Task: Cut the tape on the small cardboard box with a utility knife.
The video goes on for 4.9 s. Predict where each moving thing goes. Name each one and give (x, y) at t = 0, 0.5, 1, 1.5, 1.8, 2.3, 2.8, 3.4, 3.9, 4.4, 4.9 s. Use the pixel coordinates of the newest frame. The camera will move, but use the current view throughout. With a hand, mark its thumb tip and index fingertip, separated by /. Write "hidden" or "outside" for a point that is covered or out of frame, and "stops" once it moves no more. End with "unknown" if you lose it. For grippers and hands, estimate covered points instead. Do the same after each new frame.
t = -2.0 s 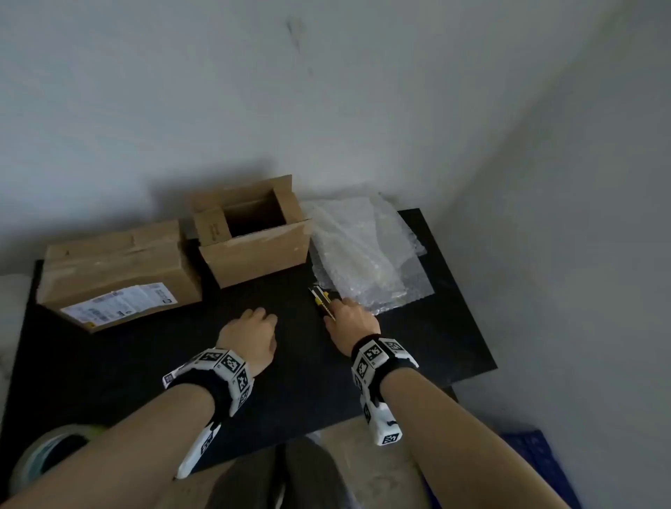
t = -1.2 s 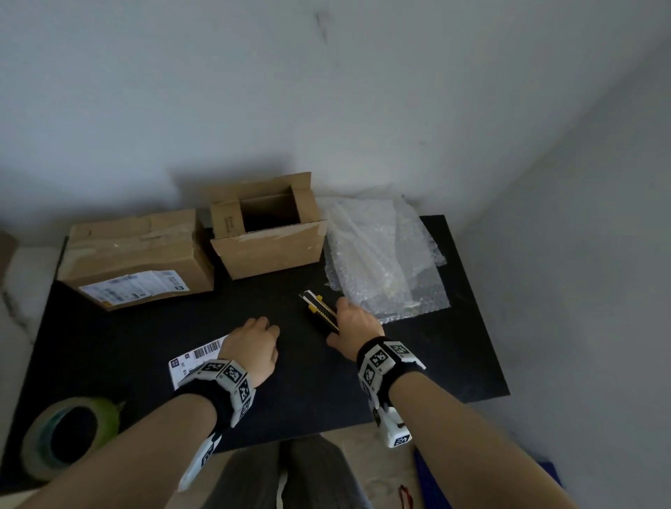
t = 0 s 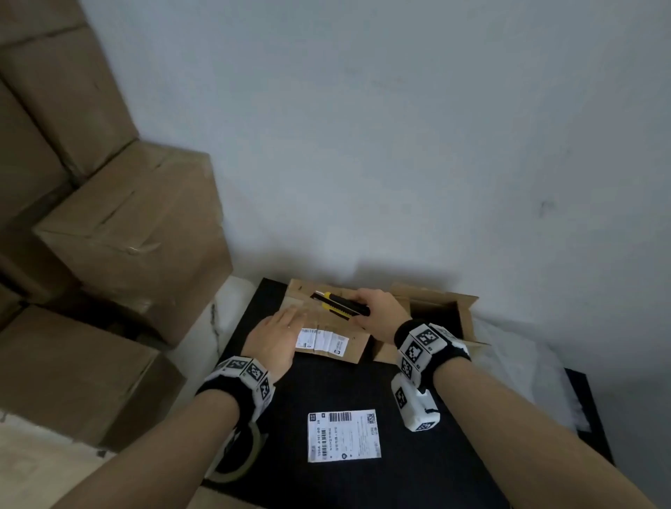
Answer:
yellow and black utility knife: (346, 305) (319, 300) (309, 303) (321, 308) (332, 308) (344, 311) (378, 315) (399, 318) (394, 305) (384, 304) (360, 311)
small taped cardboard box with label: (327, 321) (324, 323) (323, 325) (322, 325) (324, 324) (322, 324) (325, 324) (326, 323) (329, 320) (321, 318) (288, 319)
left hand: (291, 339)/(309, 303) (267, 376)/(288, 340) (269, 379)/(291, 341) (281, 344)/(301, 312) (282, 346)/(303, 315) (286, 348)/(314, 321) (289, 345)/(317, 317) (299, 339)/(317, 318) (328, 328)/(334, 295) (321, 331)/(324, 282) (286, 329)/(288, 283)
right hand: (352, 318)/(346, 302) (326, 307)/(321, 298) (317, 304)/(308, 295) (327, 313)/(315, 299) (343, 308)/(335, 304) (356, 303)/(350, 304) (393, 312)/(390, 311) (417, 310)/(411, 311) (405, 309)/(399, 305) (386, 314)/(384, 299) (357, 318)/(355, 294)

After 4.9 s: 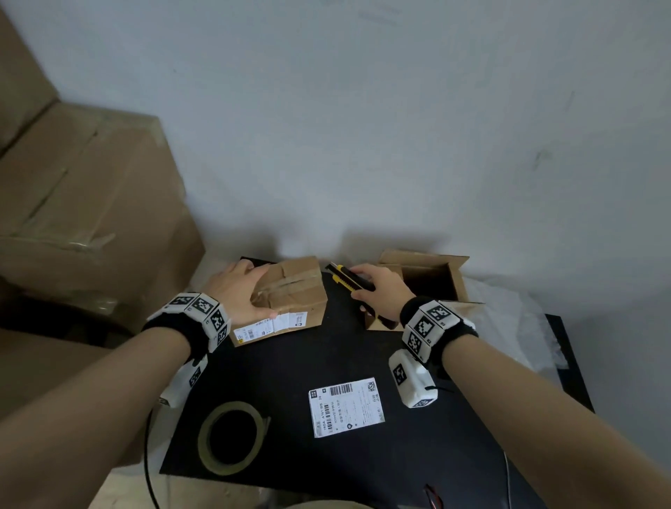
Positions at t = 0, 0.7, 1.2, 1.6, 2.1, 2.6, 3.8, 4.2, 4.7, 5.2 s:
yellow and black utility knife: (354, 284) (351, 294) (351, 291) (351, 293) (351, 294) (353, 300) (365, 325) (372, 332) (384, 339) (396, 347)
small taped cardboard box with label: (277, 299) (277, 301) (278, 301) (278, 301) (278, 301) (279, 301) (283, 306) (299, 314) (307, 315) (306, 317)
left hand: (278, 312)/(273, 261) (280, 315)/(271, 267) (279, 315)/(269, 267) (278, 315)/(268, 266) (277, 317)/(269, 268) (279, 316)/(270, 269) (280, 320)/(261, 274) (284, 324)/(270, 316) (282, 335)/(337, 320) (300, 325)/(345, 309)
right hand: (353, 292)/(347, 268) (349, 294)/(346, 271) (350, 292)/(346, 270) (349, 293)/(346, 272) (349, 294)/(346, 274) (352, 300)/(348, 280) (364, 328)/(363, 300) (370, 333)/(366, 305) (383, 340)/(380, 312) (394, 346)/(395, 317)

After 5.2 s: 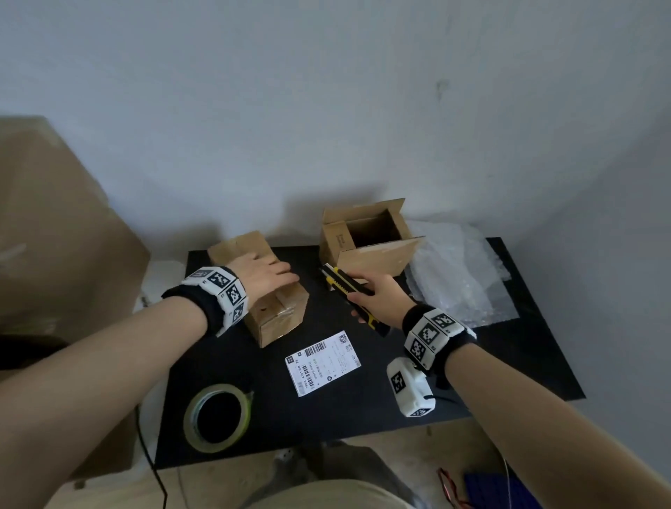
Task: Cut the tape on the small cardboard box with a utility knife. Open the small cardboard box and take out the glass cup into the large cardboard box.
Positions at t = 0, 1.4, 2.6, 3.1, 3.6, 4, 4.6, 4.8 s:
yellow and black utility knife: (351, 294) (331, 301) (376, 335) (368, 354) (371, 362) stops
small taped cardboard box with label: (262, 289) (245, 293) (277, 292) (276, 291) stops
left hand: (257, 297)/(299, 273) (245, 320)/(245, 258) (280, 311)/(276, 258) (279, 311)/(283, 275) (267, 314)/(281, 282) (241, 328)/(267, 301) (236, 327)/(262, 293) (238, 325)/(262, 291)
right hand: (348, 293)/(346, 268) (331, 303)/(323, 279) (377, 339)/(379, 325) (367, 357)/(371, 345) (358, 332)/(356, 320) (291, 317)/(280, 291) (307, 287)/(300, 254) (302, 278)/(296, 255)

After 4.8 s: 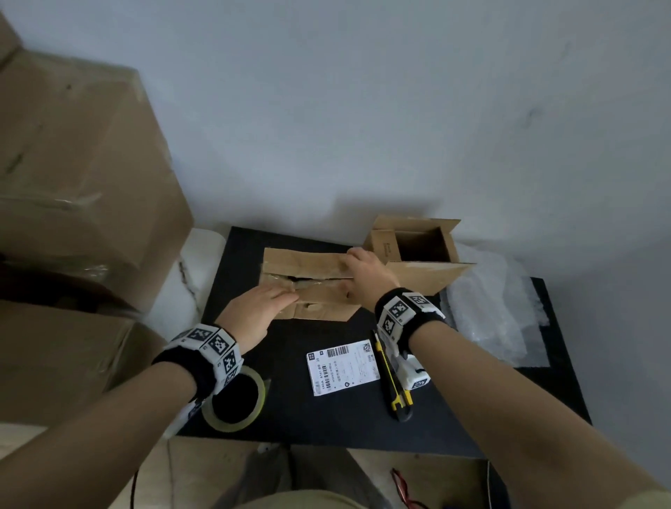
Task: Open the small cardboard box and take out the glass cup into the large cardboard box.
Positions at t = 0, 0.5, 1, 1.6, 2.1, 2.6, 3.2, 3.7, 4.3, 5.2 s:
clear glass cup with handle: hidden (312, 276) (312, 276) (312, 276) (312, 276) (312, 276) (304, 278) (307, 276) (310, 266) (303, 261)
left hand: (273, 313)/(303, 283) (266, 312)/(298, 293) (279, 290)/(290, 264) (272, 294)/(269, 285) (287, 308)/(281, 266) (287, 318)/(283, 234) (286, 317)/(293, 248) (283, 317)/(290, 248) (284, 322)/(284, 234) (274, 303)/(270, 230)
right hand: (343, 279)/(341, 254) (348, 260)/(339, 245) (348, 256)/(356, 253) (334, 279)/(351, 290) (338, 307)/(342, 270) (343, 310)/(340, 275) (318, 272)/(306, 263) (321, 272)/(314, 266) (333, 264)/(333, 257) (332, 264)/(333, 256)

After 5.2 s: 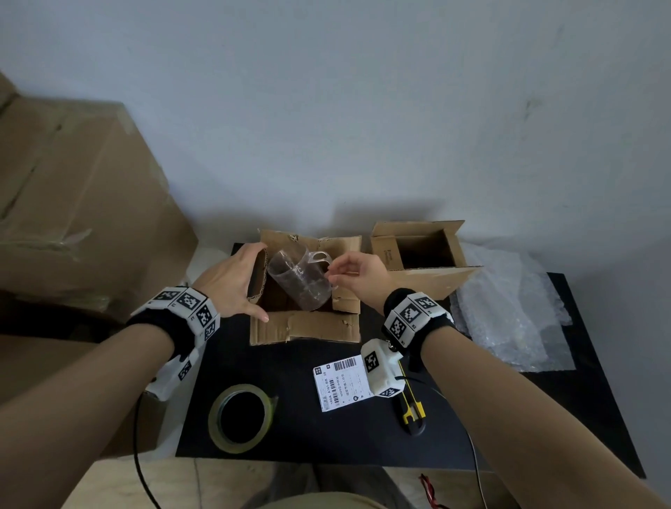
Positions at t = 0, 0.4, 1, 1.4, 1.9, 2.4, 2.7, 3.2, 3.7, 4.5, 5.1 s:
small taped cardboard box with label: (304, 292) (286, 284) (274, 270) stops
clear glass cup with handle: (299, 277) (289, 253) (293, 238) (332, 248) (416, 247) (453, 231) (457, 237) (448, 250) (434, 258) (422, 280) (427, 285)
left hand: (273, 322)/(266, 247) (251, 311)/(243, 245) (282, 264)/(272, 219) (330, 260)/(320, 229) (414, 261)/(400, 223) (433, 231)/(425, 214) (406, 262)/(410, 260) (419, 278)/(401, 259) (413, 288)/(381, 240) (414, 289)/(383, 230) (416, 292)/(385, 231)
right hand: (329, 278)/(330, 269) (320, 269)/(323, 261) (321, 250)/(327, 241) (359, 266)/(367, 244) (446, 259)/(451, 239) (479, 242)/(479, 230) (483, 243)/(479, 231) (473, 249)/(467, 233) (451, 258)/(438, 246) (433, 277)/(416, 271) (456, 275)/(445, 262)

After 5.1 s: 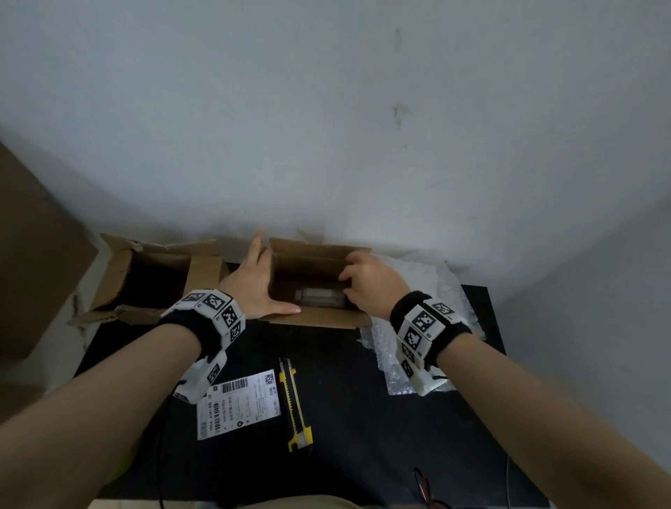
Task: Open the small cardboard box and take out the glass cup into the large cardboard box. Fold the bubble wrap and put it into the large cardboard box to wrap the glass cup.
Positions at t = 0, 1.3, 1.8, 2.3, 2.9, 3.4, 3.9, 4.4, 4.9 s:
large open cardboard box: (317, 284) (299, 295) stops
bubble wrap sheet: (414, 294) (414, 294) (414, 294) (421, 304) (446, 308) (475, 277) (383, 254) (307, 253) (306, 268)
left hand: (299, 306)/(275, 241) (311, 298)/(318, 276) (404, 337)/(409, 323) (403, 330)/(411, 305) (436, 280)/(429, 281) (468, 236)/(458, 233) (360, 225)/(365, 218) (265, 214)/(270, 206) (269, 283)/(264, 240)
right hand: (347, 288)/(339, 274) (361, 314)/(363, 306) (440, 341)/(441, 325) (422, 339)/(422, 330) (466, 314)/(470, 305) (505, 274)/(505, 275) (414, 235)/(421, 236) (342, 267)/(357, 226) (366, 238)/(357, 226)

